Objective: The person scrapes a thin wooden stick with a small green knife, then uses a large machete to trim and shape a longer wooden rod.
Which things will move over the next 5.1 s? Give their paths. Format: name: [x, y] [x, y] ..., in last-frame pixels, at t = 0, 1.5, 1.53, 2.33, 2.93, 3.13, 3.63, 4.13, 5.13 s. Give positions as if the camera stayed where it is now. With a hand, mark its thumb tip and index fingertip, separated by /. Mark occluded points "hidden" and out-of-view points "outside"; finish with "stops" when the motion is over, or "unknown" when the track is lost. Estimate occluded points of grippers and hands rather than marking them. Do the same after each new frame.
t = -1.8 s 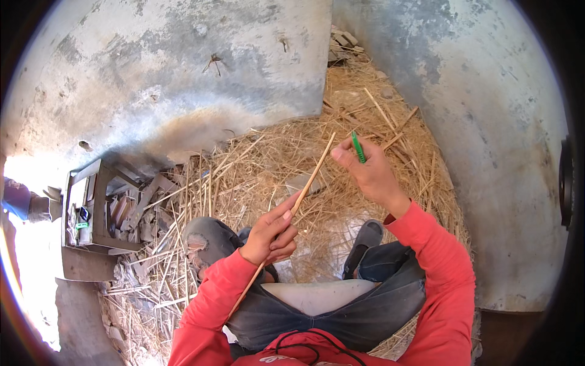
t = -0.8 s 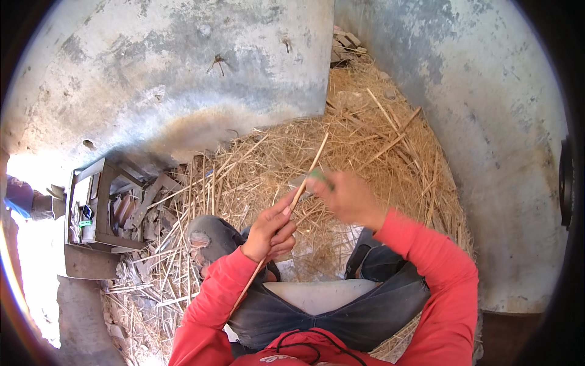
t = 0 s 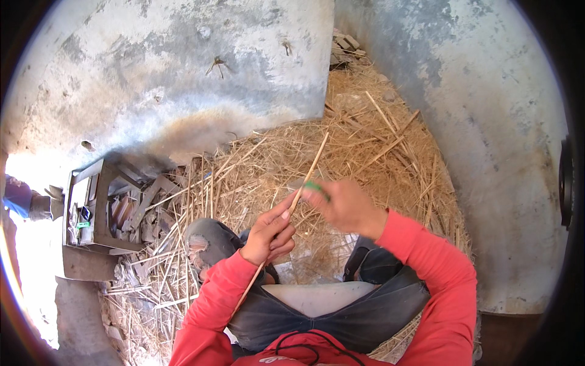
small green knife: [316, 189] [332, 169] [321, 186] [335, 175] [320, 190] [364, 130] [319, 198] [344, 170] [389, 118]
right hand: [305, 199]/[311, 202] [320, 175]/[328, 177] [311, 189]/[322, 188] [326, 175]/[336, 186] [312, 194]/[318, 187] [357, 133]/[357, 150] [315, 195]/[324, 196] [336, 149]/[346, 166] [383, 121]/[380, 132]

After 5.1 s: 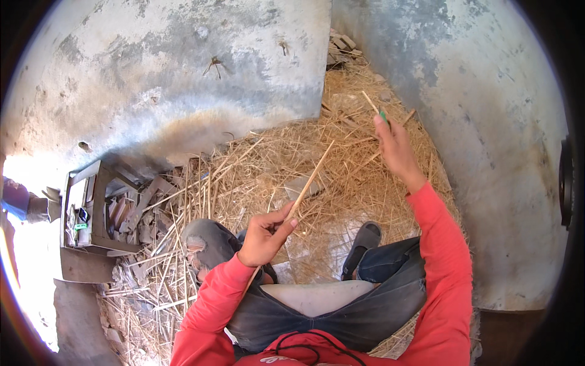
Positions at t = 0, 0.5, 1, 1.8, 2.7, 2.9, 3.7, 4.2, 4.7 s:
thin wooden stick: [285, 224] [292, 224] [288, 221] [287, 225] [288, 220] [292, 223] [296, 322] [282, 332] [182, 252]
small green knife: [383, 117] [364, 147] [343, 162] [319, 198] [326, 185] [334, 178] [337, 292] [393, 217] [409, 215]
left hand: [296, 224]/[296, 203] [300, 225]/[305, 205] [296, 218]/[306, 203] [296, 223]/[302, 206] [292, 216]/[308, 206] [296, 214]/[314, 207] [311, 311]/[317, 283] [291, 328]/[295, 304] [189, 261]/[177, 247]
right hand: [377, 120]/[375, 132] [337, 154]/[345, 146] [337, 168]/[340, 167] [312, 202]/[316, 195] [306, 194]/[318, 194] [310, 189]/[316, 191] [326, 304]/[335, 283] [392, 224]/[382, 217] [407, 214]/[406, 236]

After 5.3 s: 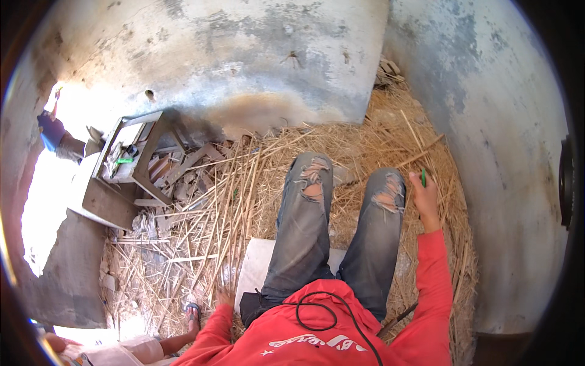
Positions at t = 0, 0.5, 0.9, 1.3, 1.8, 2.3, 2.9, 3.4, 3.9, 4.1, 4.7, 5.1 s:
small green knife: [423, 178] [438, 207] [436, 250] [443, 240] [407, 166] [415, 162] [459, 97] [463, 72] [463, 15] [445, 37] [407, 82] [437, 103]
long wooden rod: [405, 164] [405, 164] [405, 164] [405, 164] [407, 163] [400, 167] [433, 117] [454, 79] [425, 75] [400, 62] [393, 67] [420, 93]
thin pale wood sliver: hidden hidden hidden hidden hidden hidden hidden [480, 75] [437, 59] [423, 51] [384, 56] [368, 71]
left hand: [230, 290]/[222, 283] [157, 218]/[139, 223] [244, 149]/[244, 142] [292, 161]/[286, 150] [301, 162]/[290, 151] [303, 155]/[289, 148] [283, 166]/[276, 155] [319, 161]/[311, 132] [399, 114]/[392, 83] [395, 86]/[395, 75] [380, 89]/[387, 90] [278, 53]/[286, 51]
right hand: [415, 172]/[417, 184] [432, 206]/[430, 213] [431, 251]/[435, 254] [438, 241]/[444, 243] [404, 166]/[407, 168] [408, 160]/[409, 164] [451, 92]/[452, 101] [482, 23]/[487, 33] outside/[438, 7] outside [401, 86]/[399, 82] [435, 105]/[435, 98]

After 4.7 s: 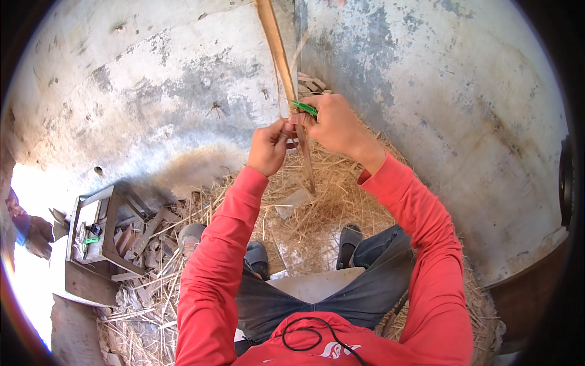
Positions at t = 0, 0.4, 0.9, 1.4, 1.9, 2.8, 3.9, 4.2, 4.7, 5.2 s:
small green knife: [307, 109] [348, 113] [396, 88] [356, 122] [405, 144] hidden hidden hidden hidden hidden
long wooden rod: [292, 99] [327, 112] [380, 77] [309, 109] [204, 115] [252, 147] [249, 141] [240, 141] [248, 133] [255, 134]
large machete: [409, 297] [409, 297] [409, 297] [409, 297] [409, 297] [409, 297] [455, 241] [470, 216] [287, 199] [304, 222]
thin pale wood sliver: [282, 91] [276, 107] [326, 82] [379, 60] hidden hidden hidden hidden hidden hidden
left hand: [286, 123]/[295, 120] [195, 114]/[202, 109] [197, 158]/[174, 129] [223, 114]/[230, 109] [189, 93]/[192, 91] [269, 139]/[268, 137] [255, 128]/[261, 138] [240, 124]/[248, 138] [249, 118]/[256, 133] [255, 120]/[261, 135]
right hand: [301, 116]/[300, 111] [347, 116]/[345, 110] [382, 86]/[382, 88] [346, 101]/[343, 107] [399, 148]/[406, 138] [366, 312]/[380, 307] [411, 309]/[413, 313] [469, 231]/[460, 242] [292, 215]/[295, 224] [306, 227]/[308, 238]

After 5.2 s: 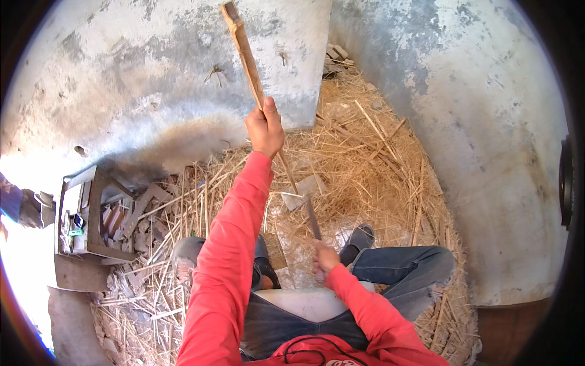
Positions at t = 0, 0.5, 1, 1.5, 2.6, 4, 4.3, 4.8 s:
long wooden rod: [266, 114] [287, 106] [291, 102] [291, 104] [279, 104] [278, 100] [291, 99] [282, 98]
large machete: [314, 222] [330, 205] [319, 213] [336, 184] [345, 190] [353, 171] [355, 187] [357, 174]
left hand: [269, 100]/[276, 121] [291, 92]/[292, 114] [297, 91]/[296, 111] [298, 92]/[298, 115] [282, 87]/[282, 109] [275, 84]/[278, 111] [290, 85]/[290, 111] [280, 83]/[283, 109]
right hand: [318, 235]/[318, 247] [326, 223]/[318, 230] [322, 227]/[318, 238] [324, 219]/[319, 222] [330, 219]/[317, 221] [359, 199]/[346, 217] [344, 217]/[330, 229] [338, 211]/[323, 218]

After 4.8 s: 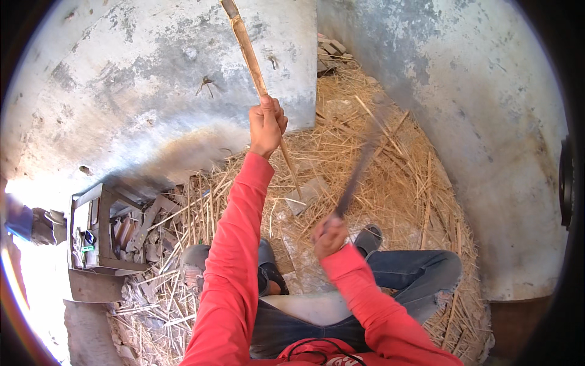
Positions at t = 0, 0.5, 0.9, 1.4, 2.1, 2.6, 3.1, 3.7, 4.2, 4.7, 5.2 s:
long wooden rod: [268, 108] [266, 109] [252, 115] [245, 119] [185, 172] [303, 185] [362, 174] [247, 102] [259, 130] [258, 131] [270, 126]
large machete: [355, 178] [358, 170] [323, 156] [320, 208] [365, 201] [490, 139] [469, 108] [385, 169] [325, 195] [317, 202] [318, 197]
left hand: [263, 94]/[270, 119] [260, 95]/[268, 122] [245, 102]/[255, 127] [237, 107]/[249, 131] [154, 170]/[168, 157] [227, 208]/[243, 198] [358, 191]/[355, 158] [255, 95]/[251, 87] [247, 76]/[255, 84] [230, 41]/[241, 46] [237, 21]/[251, 45]
right hand: [336, 218]/[322, 225] [329, 219]/[318, 226] [325, 199]/[316, 215] [322, 230]/[318, 243] [335, 234]/[340, 240] [424, 144]/[431, 154] [383, 184]/[397, 197] [352, 237]/[358, 234] [328, 253]/[331, 257] [329, 252]/[325, 263] [333, 253]/[328, 268]

